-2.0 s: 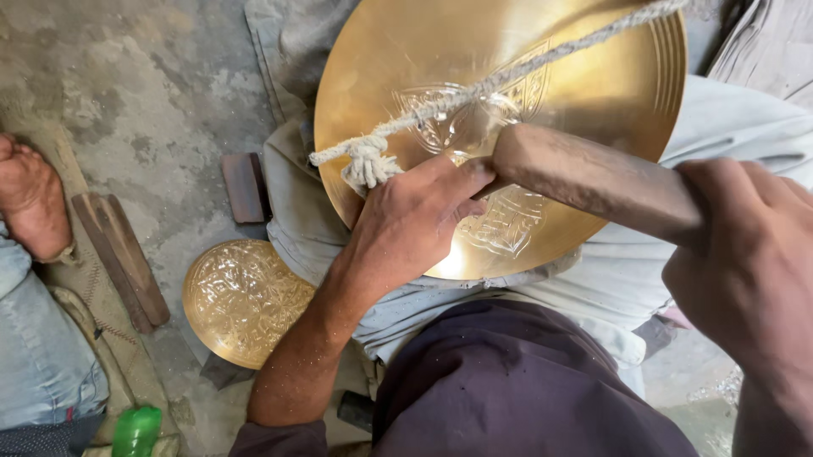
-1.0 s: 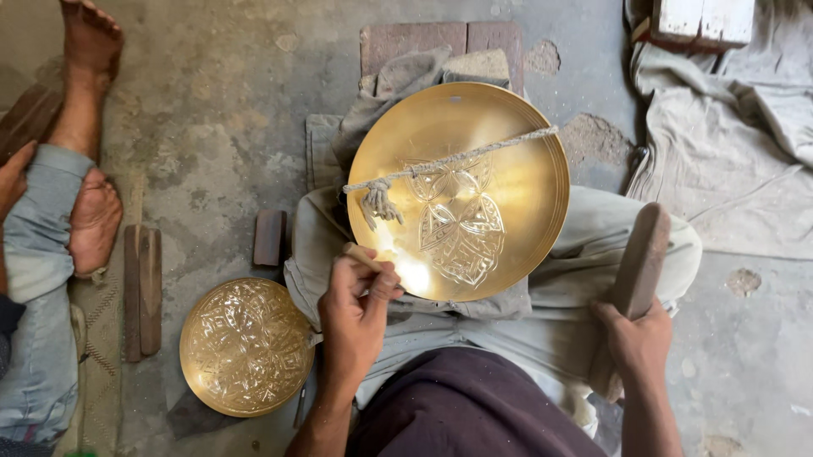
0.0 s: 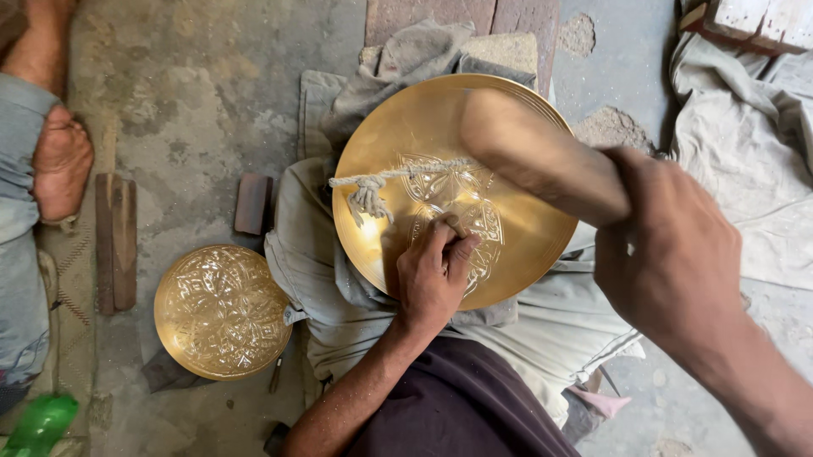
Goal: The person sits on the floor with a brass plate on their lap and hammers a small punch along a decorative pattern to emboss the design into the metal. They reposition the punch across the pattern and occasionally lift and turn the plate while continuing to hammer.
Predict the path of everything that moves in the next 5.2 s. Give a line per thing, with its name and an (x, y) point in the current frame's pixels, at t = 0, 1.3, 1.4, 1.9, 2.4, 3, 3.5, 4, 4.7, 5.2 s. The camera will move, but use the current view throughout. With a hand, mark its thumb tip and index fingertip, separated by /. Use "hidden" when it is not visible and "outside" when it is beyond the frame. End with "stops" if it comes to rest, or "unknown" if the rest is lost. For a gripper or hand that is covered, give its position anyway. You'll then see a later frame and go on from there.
wooden mallet stick: (597, 188) (584, 193) (565, 215) (569, 220) (568, 228) (570, 228) (569, 221) (579, 211) (572, 217) (609, 226)
left hand: (478, 236)/(462, 226) (476, 243)/(463, 234) (478, 244)/(464, 237) (478, 245)/(465, 242) (476, 251)/(466, 247) (474, 251)/(463, 244) (477, 250)/(466, 237) stops
right hand: (616, 210)/(615, 150) (615, 205)/(600, 163) (615, 218)/(590, 178) (631, 231)/(597, 185) (630, 233)/(597, 197) (635, 236)/(598, 197) (634, 230)/(595, 181) (633, 221)/(612, 179) (648, 241)/(613, 191) (666, 233)/(642, 192)

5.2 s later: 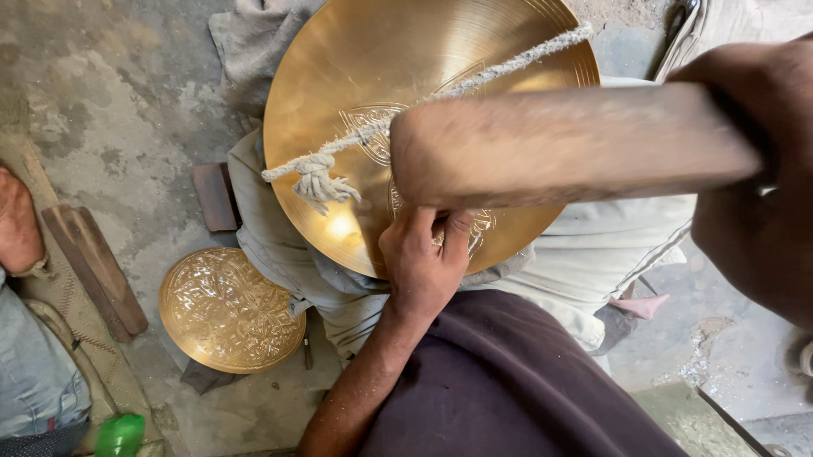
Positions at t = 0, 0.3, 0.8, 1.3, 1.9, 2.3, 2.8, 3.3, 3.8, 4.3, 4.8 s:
wooden mallet stick: (635, 141) (734, 92) (612, 169) (598, 184) (661, 184) (660, 140) (587, 146) (589, 149) (605, 142) (617, 72) (581, 152)
small metal punch: hidden (454, 193) hidden hidden (395, 195) (440, 187) hidden hidden hidden (437, 189) hidden
left hand: (475, 203)/(458, 190) (478, 204)/(461, 200) (477, 207)/(456, 201) (472, 208)/(454, 193) (433, 203)/(414, 189) (464, 197)/(446, 187) (461, 201)/(444, 195) (458, 199)/(441, 183) (462, 197)/(445, 181) (465, 195)/(445, 192) (468, 199)/(450, 191)
right hand: (719, 132)/(681, 84) (710, 154)/(662, 96) (679, 158)/(653, 124) (667, 182)/(654, 153) (691, 208)/(671, 164) (693, 178)/(659, 125) (697, 148)/(636, 92) (693, 154)/(635, 103) (677, 154)/(646, 97) (633, 120)/(629, 42) (698, 161)/(634, 112)

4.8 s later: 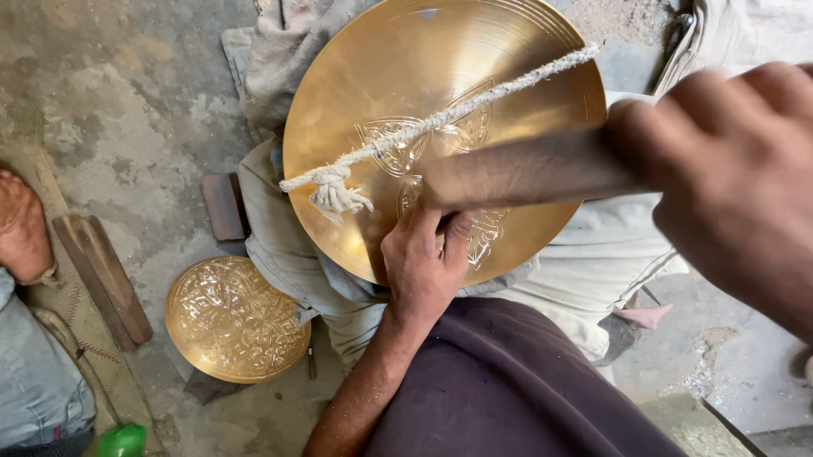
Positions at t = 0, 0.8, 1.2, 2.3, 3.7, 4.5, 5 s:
wooden mallet stick: (584, 163) (588, 167) (618, 145) (635, 130) (615, 146) (604, 176) (604, 185)
right hand: (696, 172)/(635, 126) (697, 175)/(641, 120) (701, 152)/(641, 95) (710, 171)/(665, 121) (699, 161)/(656, 81) (702, 186)/(658, 131) (703, 199)/(647, 134)

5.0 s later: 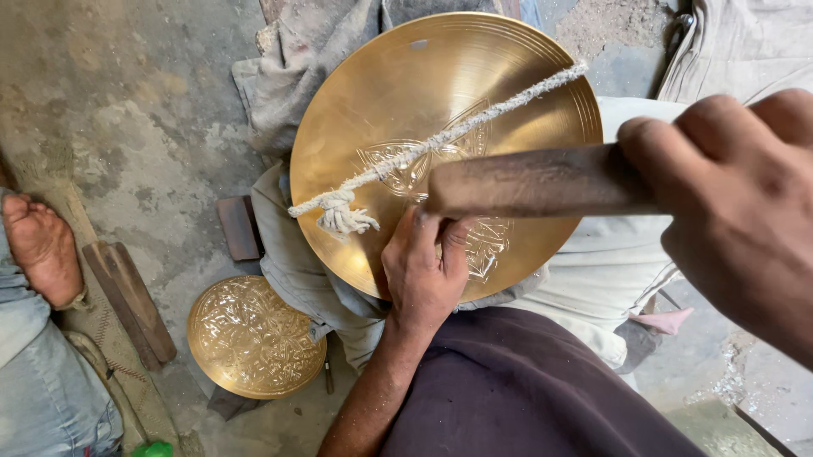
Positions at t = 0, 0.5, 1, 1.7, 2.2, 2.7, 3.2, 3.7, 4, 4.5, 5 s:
wooden mallet stick: (597, 179) (588, 170) (592, 165) (612, 139) (601, 174) (600, 184) (675, 169) (741, 81) (677, 107) (682, 126) (685, 138)
small metal punch: hidden hidden hidden (446, 210) (437, 211) (427, 213) (416, 214) (479, 183) (478, 184) (480, 184) (466, 206)
left hand: (466, 218)/(448, 207) (470, 216)/(452, 204) (472, 215)/(455, 209) (467, 215)/(451, 202) (470, 213)/(451, 203) (458, 215)/(448, 199) (451, 214)/(433, 202) (485, 206)/(477, 168) (484, 204)/(480, 168) (480, 206)/(479, 165) (501, 206)/(480, 198)
right hand: (693, 187)/(634, 129) (657, 173)/(619, 130) (661, 163)/(621, 113) (674, 143)/(642, 98) (694, 178)/(647, 139) (692, 198)/(659, 144) (702, 208)/(697, 163) (690, 168)/(707, 144) (685, 171)/(690, 139) (680, 169)/(691, 124) (748, 178)/(730, 96)

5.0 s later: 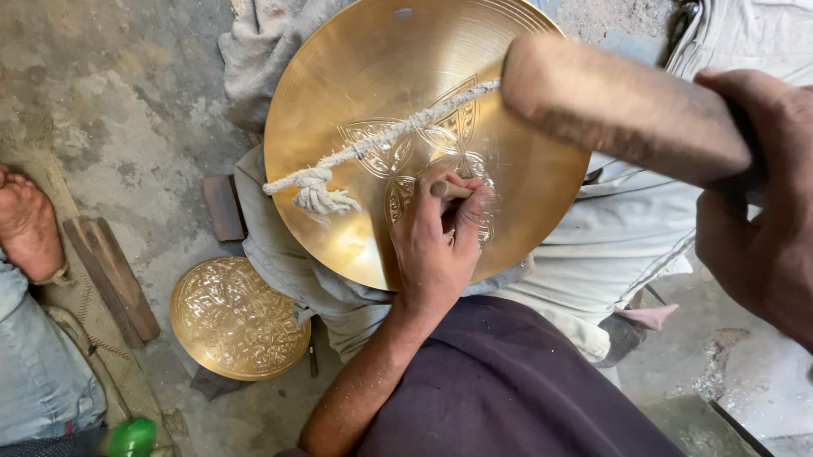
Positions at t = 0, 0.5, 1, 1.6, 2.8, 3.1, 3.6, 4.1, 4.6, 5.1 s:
wooden mallet stick: (673, 127) (578, 170) (568, 167) (606, 179) (573, 151) (572, 158) (612, 165) (594, 170) (591, 198) (594, 168)
left hand: (486, 191)/(465, 182) (479, 207)/(471, 208) (488, 209)/(475, 198) (495, 215)/(481, 201) (491, 227)/(478, 226) (490, 221)/(474, 209) (494, 218)/(472, 196) (492, 228)/(479, 208) (492, 224)/(476, 207) (485, 217)/(472, 205)
right hand: (734, 170)/(720, 83) (671, 137)/(563, 78) (663, 173)/(574, 103) (692, 195)/(609, 119) (647, 145)/(587, 90) (633, 119)/(578, 75) (698, 149)/(646, 117) (658, 147)/(608, 115) (650, 182)/(618, 128) (648, 178)/(607, 115)

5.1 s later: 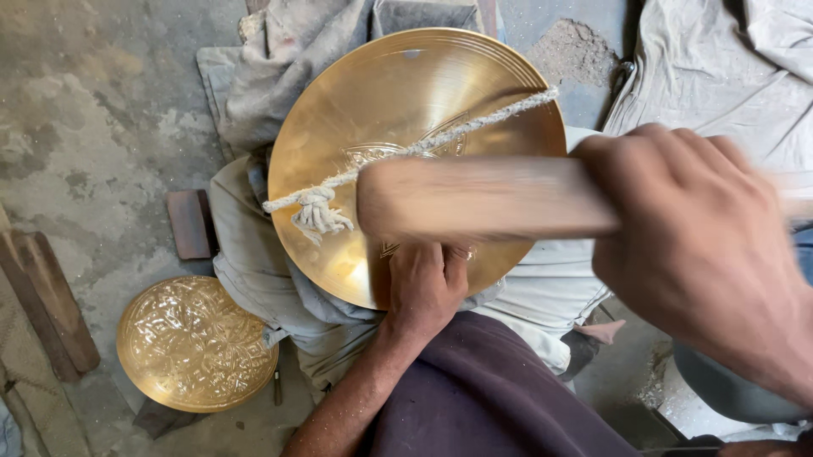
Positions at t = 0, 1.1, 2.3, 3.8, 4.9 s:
wooden mallet stick: (572, 197) (610, 181) (627, 178) (591, 200) (589, 205)
left hand: (465, 237)/(452, 225) (469, 234)/(447, 227) (476, 223)/(464, 216) (459, 231)/(449, 226) (463, 234)/(449, 224)
right hand: (615, 207)/(583, 153) (663, 183)/(639, 139) (690, 188)/(677, 137) (639, 199)/(628, 159) (646, 209)/(636, 173)

